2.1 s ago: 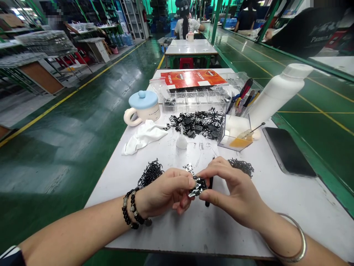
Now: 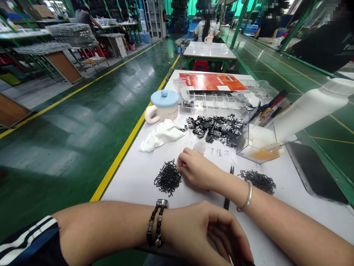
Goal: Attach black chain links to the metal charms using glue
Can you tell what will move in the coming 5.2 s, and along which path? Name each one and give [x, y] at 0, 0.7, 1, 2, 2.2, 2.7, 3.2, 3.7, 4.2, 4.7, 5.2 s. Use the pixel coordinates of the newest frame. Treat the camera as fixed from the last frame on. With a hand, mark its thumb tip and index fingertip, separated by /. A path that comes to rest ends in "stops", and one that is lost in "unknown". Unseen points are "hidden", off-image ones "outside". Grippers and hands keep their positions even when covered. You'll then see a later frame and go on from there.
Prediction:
black and silver metal charm: hidden [224, 193] [233, 209] [234, 205] [234, 206] [236, 212] [236, 215] [238, 223] [237, 222] [239, 236] [238, 240]
black chain link: hidden hidden hidden [241, 196] [240, 199] [239, 204] [240, 207] hidden hidden hidden hidden
left hand: outside [221, 188]/[225, 183] [233, 219]/[232, 196] [236, 213]/[233, 195] [236, 216]/[235, 195] [238, 219]/[237, 203] [238, 222]/[238, 205] [235, 242]/[242, 212] [234, 245]/[240, 212] outside/[243, 230] [239, 264]/[241, 232]
right hand: [182, 168]/[182, 169] [235, 193]/[238, 197] [232, 192]/[232, 196] [248, 196]/[247, 199] [250, 198]/[247, 202] [248, 200]/[247, 206] [246, 205]/[246, 210] [244, 219]/[243, 216] [244, 217]/[246, 217] [244, 242]/[232, 228] [242, 243]/[243, 234]

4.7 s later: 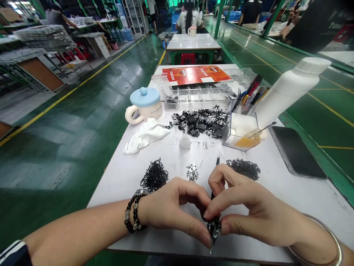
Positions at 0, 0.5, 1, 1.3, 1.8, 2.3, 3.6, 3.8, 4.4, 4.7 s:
black and silver metal charm: [213, 228] [213, 232] [213, 233] [212, 234] [214, 234] [214, 235] [208, 199] [207, 196] [205, 186] [205, 185]
black chain link: hidden hidden hidden hidden hidden hidden hidden [264, 173] [222, 190] [214, 188]
left hand: [211, 260]/[218, 221] [210, 256]/[216, 224] [210, 257]/[214, 225] outside/[216, 232] outside/[221, 229] [213, 254]/[223, 229] [205, 203]/[212, 187] [205, 200]/[211, 186] [204, 188]/[207, 178] [205, 188]/[205, 178]
right hand: [218, 233]/[207, 221] [217, 235]/[217, 225] [216, 237]/[213, 227] [215, 241]/[205, 229] [216, 242]/[208, 233] [219, 240]/[204, 226] [255, 179]/[254, 182] [271, 178]/[267, 180] [230, 189]/[228, 192] [218, 188]/[219, 193]

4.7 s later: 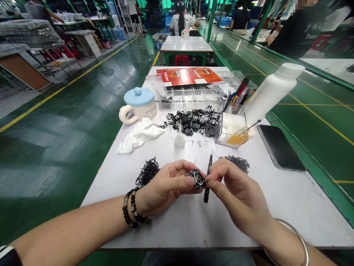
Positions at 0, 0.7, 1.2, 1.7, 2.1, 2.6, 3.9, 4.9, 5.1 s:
black and silver metal charm: [198, 179] [199, 177] [200, 179] [199, 178] [200, 178] [200, 178] [205, 184] [199, 194] [199, 191]
left hand: [198, 181]/[198, 172] [199, 177]/[198, 171] [200, 178]/[200, 174] [199, 177]/[199, 173] [199, 177]/[199, 173] [200, 178]/[199, 174] [201, 202]/[206, 170] [194, 194]/[208, 189] [196, 195]/[206, 189]
right hand: [209, 181]/[210, 185] [205, 180]/[206, 181] [205, 181]/[206, 183] [205, 180]/[207, 183] [206, 182]/[206, 181] [209, 181]/[205, 179] [208, 194]/[206, 178] [203, 196]/[199, 191] [204, 194]/[201, 188]

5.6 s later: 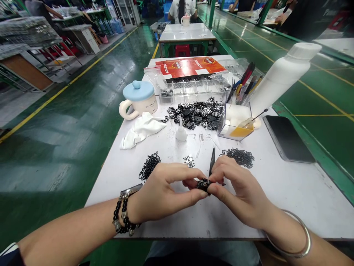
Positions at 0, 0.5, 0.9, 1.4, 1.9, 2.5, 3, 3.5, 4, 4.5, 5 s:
black and silver metal charm: [204, 185] [203, 183] [202, 181] [201, 174] [201, 175] [201, 174] [199, 176] [197, 176] [200, 180] [202, 180] [202, 181]
small translucent glue bottle: [181, 133] [181, 133] [181, 133] [181, 133] [181, 133] [181, 133] [181, 133] [195, 123] [250, 152] [237, 157] [237, 157]
left hand: [206, 194]/[208, 184] [204, 185]/[209, 179] [205, 183]/[206, 180] [201, 175]/[199, 170] [203, 175]/[199, 171] [203, 175]/[199, 172] [201, 177]/[195, 172] [197, 176]/[195, 175] [200, 180]/[197, 175] stops
right hand: [208, 185]/[214, 190] [205, 177]/[215, 186] [204, 174]/[213, 185] [199, 182]/[205, 175] [199, 183]/[202, 177] [208, 177]/[208, 166] [182, 140]/[186, 128] [190, 124]/[203, 126] [252, 146]/[260, 154] [236, 157]/[247, 163] [235, 156]/[248, 164]

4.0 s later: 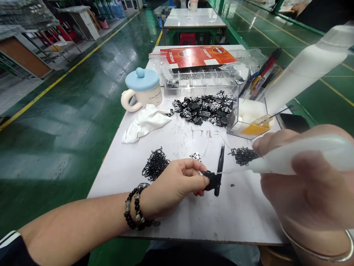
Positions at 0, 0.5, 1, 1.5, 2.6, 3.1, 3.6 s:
small translucent glue bottle: [296, 157] [273, 161] [273, 161] [274, 170] [179, 128] stops
thin metal pick: [271, 116] [271, 116] [271, 116] [271, 116] [271, 116] [274, 113] [243, 148]
right hand: [297, 149]/[300, 159] [268, 160]/[278, 168] [265, 159]/[280, 169] [263, 170]/[266, 169] [185, 135]/[180, 114] [285, 111]/[285, 97] [257, 137]/[267, 119]

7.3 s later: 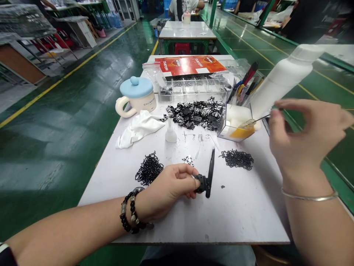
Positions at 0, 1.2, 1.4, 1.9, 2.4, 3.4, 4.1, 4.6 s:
black and silver metal charm: [201, 183] [204, 188] [204, 188] [204, 188] [204, 188] [201, 191] stops
thin metal pick: [260, 119] [245, 120] stops
left hand: [204, 185]/[199, 179] [202, 193]/[199, 183] [202, 193]/[199, 184] [202, 192]/[199, 183] [204, 191]/[200, 183] [202, 199]/[200, 186] [201, 195]/[198, 182] [201, 194]/[198, 184]
right hand: [271, 117]/[280, 104] [206, 189]/[202, 179] [208, 189]/[202, 180] [207, 190]/[203, 179] [208, 190]/[204, 181] [208, 184]/[203, 189] [208, 190]/[208, 184] unknown

